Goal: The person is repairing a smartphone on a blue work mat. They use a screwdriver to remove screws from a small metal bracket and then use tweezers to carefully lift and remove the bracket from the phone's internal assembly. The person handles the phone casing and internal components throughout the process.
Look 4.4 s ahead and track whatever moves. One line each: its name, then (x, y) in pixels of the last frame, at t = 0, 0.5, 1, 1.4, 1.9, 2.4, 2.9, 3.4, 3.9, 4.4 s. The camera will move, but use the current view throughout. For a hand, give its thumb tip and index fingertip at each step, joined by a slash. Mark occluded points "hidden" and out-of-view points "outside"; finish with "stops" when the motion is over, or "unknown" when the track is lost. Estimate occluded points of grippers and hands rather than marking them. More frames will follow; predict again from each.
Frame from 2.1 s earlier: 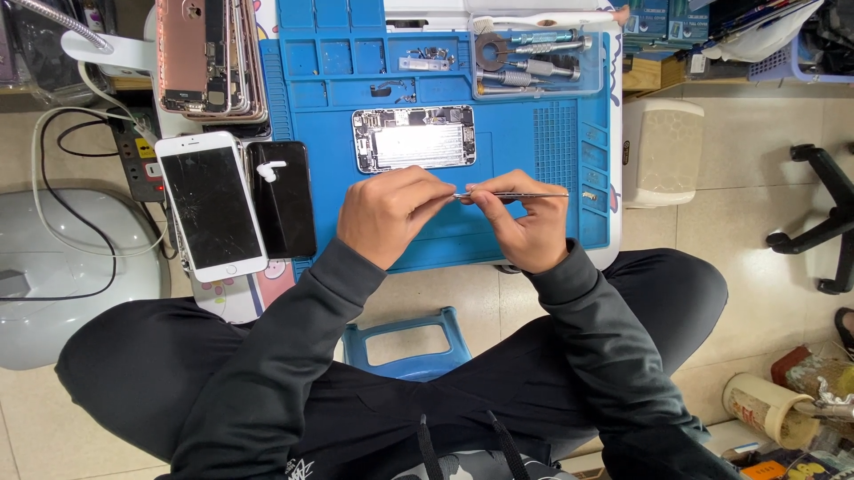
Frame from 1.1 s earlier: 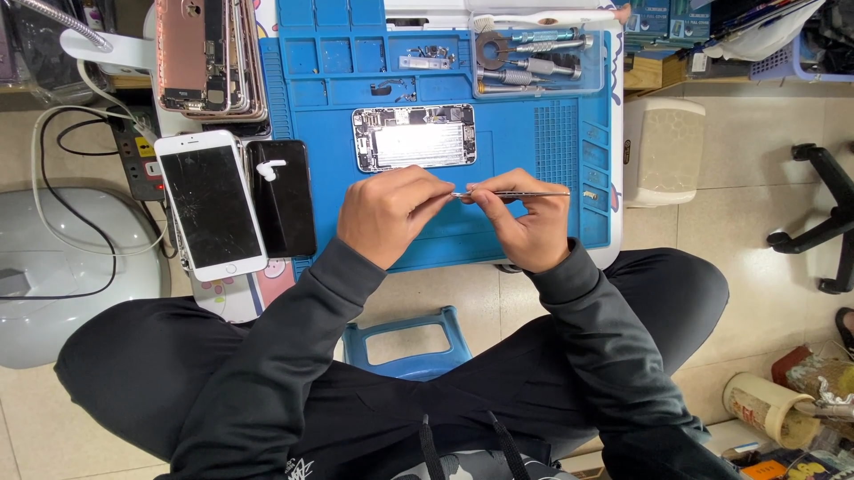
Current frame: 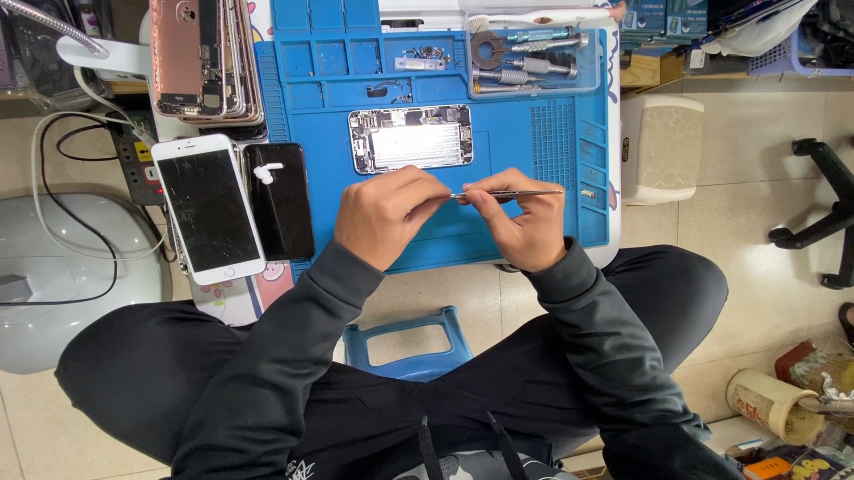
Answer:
curved metal tweezers: (511, 193) (513, 190) (512, 189) (514, 189) (514, 188) (521, 188) (520, 196) (494, 192) stops
left hand: (443, 195)/(448, 197) (444, 195)/(449, 197) (444, 195)/(449, 197) (443, 194)/(450, 197) (445, 194)/(452, 187) (445, 206)/(449, 186) (442, 203)/(445, 197) (432, 202)/(420, 193) stops
right hand: (467, 187)/(463, 191) (471, 186)/(464, 192) (472, 185)/(465, 191) (472, 184)/(465, 190) (472, 185)/(465, 191) (483, 181)/(477, 188) (484, 189)/(480, 194) (456, 189)/(454, 195) stops

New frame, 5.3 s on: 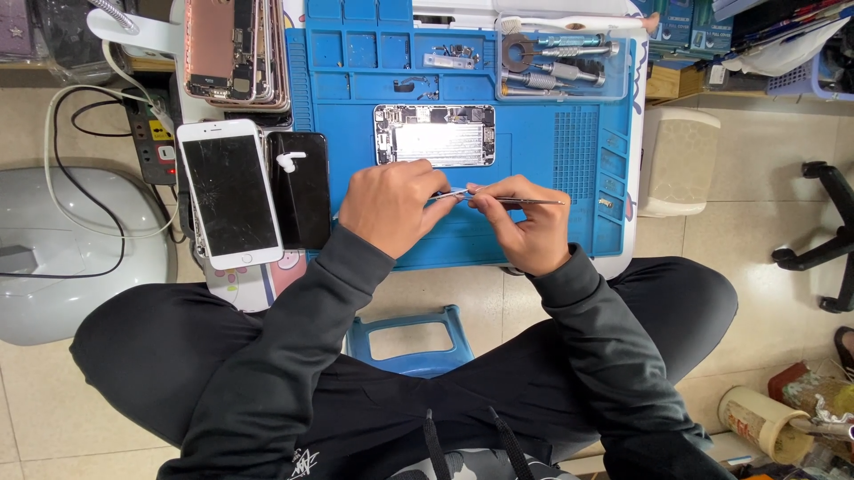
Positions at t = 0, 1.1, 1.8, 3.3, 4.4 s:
curved metal tweezers: (514, 200) (514, 200) (554, 174) (515, 194) (515, 194)
silver precision screwdriver: (571, 72) (571, 72) (571, 72) (573, 73) (560, 139)
right hand: (475, 192)/(473, 199) (476, 192)/(474, 199) (529, 152)/(521, 152) (590, 63)/(589, 66) (551, 151)/(553, 136)

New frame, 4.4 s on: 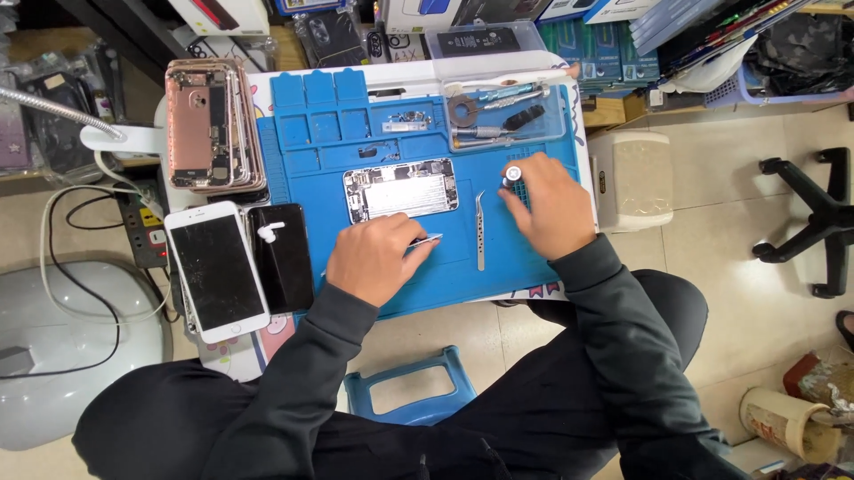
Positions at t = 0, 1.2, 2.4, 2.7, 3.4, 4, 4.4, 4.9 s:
silver precision screwdriver: (512, 180) (502, 195) (459, 215) (455, 220) (455, 223) (443, 231) (432, 236) (426, 236)
right hand: (507, 191)/(506, 178) (490, 209)/(524, 153) (454, 226)/(464, 206) (450, 230)/(459, 209) (447, 232)/(457, 214) (442, 239)/(465, 202) (457, 231)/(455, 215) (441, 234)/(433, 225)

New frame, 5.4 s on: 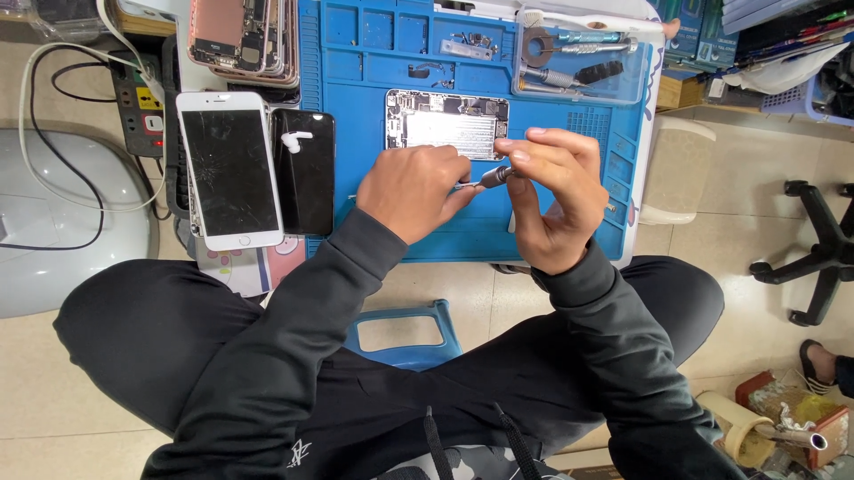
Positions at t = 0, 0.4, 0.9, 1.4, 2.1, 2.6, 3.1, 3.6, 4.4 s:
silver precision screwdriver: (503, 173) (502, 178) (505, 179) (502, 181) (501, 179) (495, 177) (502, 175) (646, 79) (590, 65)
right hand: (511, 170)/(504, 158) (507, 174)/(510, 164) (496, 186)/(514, 167) (501, 178)/(511, 170) (499, 177)/(509, 169) (487, 184)/(501, 166) (490, 186)/(510, 158) (678, 68)/(700, 63) (615, 66)/(646, 50)

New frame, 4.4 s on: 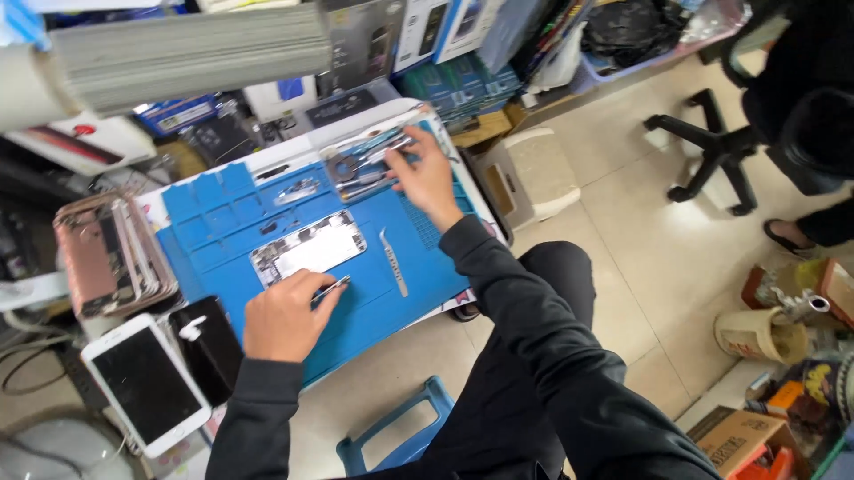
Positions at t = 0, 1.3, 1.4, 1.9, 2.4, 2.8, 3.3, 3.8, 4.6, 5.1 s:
curved metal tweezers: (394, 263) (394, 263) (394, 263) (394, 263) (394, 263) (394, 263) (394, 263) (394, 263) (414, 271) (465, 210)
thin phone logic board: (328, 288) (354, 301) (354, 301) (354, 299) (359, 293) (346, 289) (346, 289) (343, 291) stops
left hand: (338, 288)/(333, 286) (363, 300)/(355, 301) (360, 299)/(353, 301) (355, 302)/(352, 298) (354, 296)/(356, 295) (339, 290)/(341, 289) (340, 293)/(342, 292) (337, 296)/(339, 293) (333, 290)/(330, 290) (342, 295)/(338, 291)
right hand: (391, 152)/(411, 129) (383, 289)/(380, 289) (381, 289)/(377, 289) (376, 288)/(369, 286) (376, 285)/(371, 287) (368, 281)/(360, 277) (363, 283)/(352, 274) (365, 296)/(354, 273) (409, 254)/(399, 261) (460, 208)/(447, 211)

